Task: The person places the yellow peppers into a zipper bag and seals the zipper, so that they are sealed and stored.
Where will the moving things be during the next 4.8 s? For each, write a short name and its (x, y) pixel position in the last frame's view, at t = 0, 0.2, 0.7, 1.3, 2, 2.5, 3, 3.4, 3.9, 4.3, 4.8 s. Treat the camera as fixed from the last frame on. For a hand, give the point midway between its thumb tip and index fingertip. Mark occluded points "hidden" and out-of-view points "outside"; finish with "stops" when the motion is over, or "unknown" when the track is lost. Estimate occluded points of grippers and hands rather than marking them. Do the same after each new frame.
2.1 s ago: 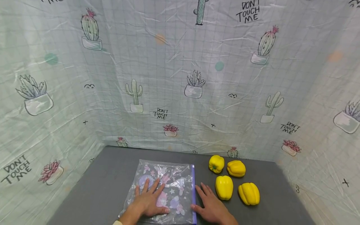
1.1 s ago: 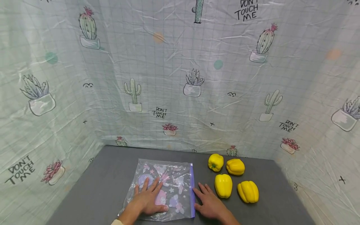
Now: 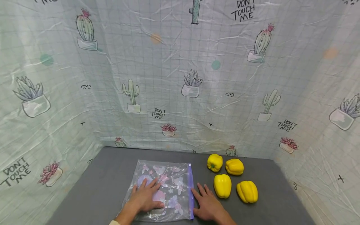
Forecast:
left hand: (161, 195) (161, 194) (162, 195) (168, 198) (176, 201) (176, 197) (183, 192) (182, 187) (178, 187) (178, 190) (178, 191)

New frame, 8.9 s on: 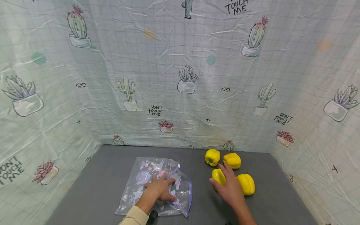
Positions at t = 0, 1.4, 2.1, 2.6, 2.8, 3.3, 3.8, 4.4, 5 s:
yellow bell pepper: (219, 178) (220, 178) (220, 178) (219, 179) (218, 179) (216, 179) (213, 180) (210, 180) (207, 181)
right hand: (214, 172) (221, 179) (222, 180) (221, 180) (220, 180) (218, 180) (215, 181) (212, 181) (209, 182)

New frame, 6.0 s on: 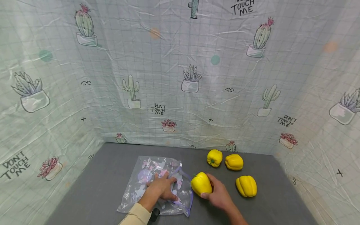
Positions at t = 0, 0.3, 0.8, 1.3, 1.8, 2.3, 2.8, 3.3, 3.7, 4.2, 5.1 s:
yellow bell pepper: (201, 184) (197, 185) (189, 186) (187, 187) (182, 184) (181, 182) (178, 179) (178, 177) stops
right hand: (203, 185) (198, 186) (190, 187) (188, 187) (184, 185) (182, 184) (179, 182) (179, 180) (178, 177) stops

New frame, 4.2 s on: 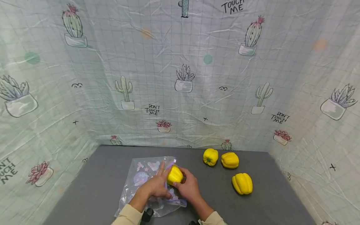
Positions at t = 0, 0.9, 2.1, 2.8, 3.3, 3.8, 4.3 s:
yellow bell pepper: (175, 176) (174, 175) (172, 171) (170, 168) stops
left hand: (171, 183) (171, 179) (173, 177) stops
right hand: (175, 177) (174, 177) (173, 176) (175, 174) (176, 174) (185, 170) (201, 165)

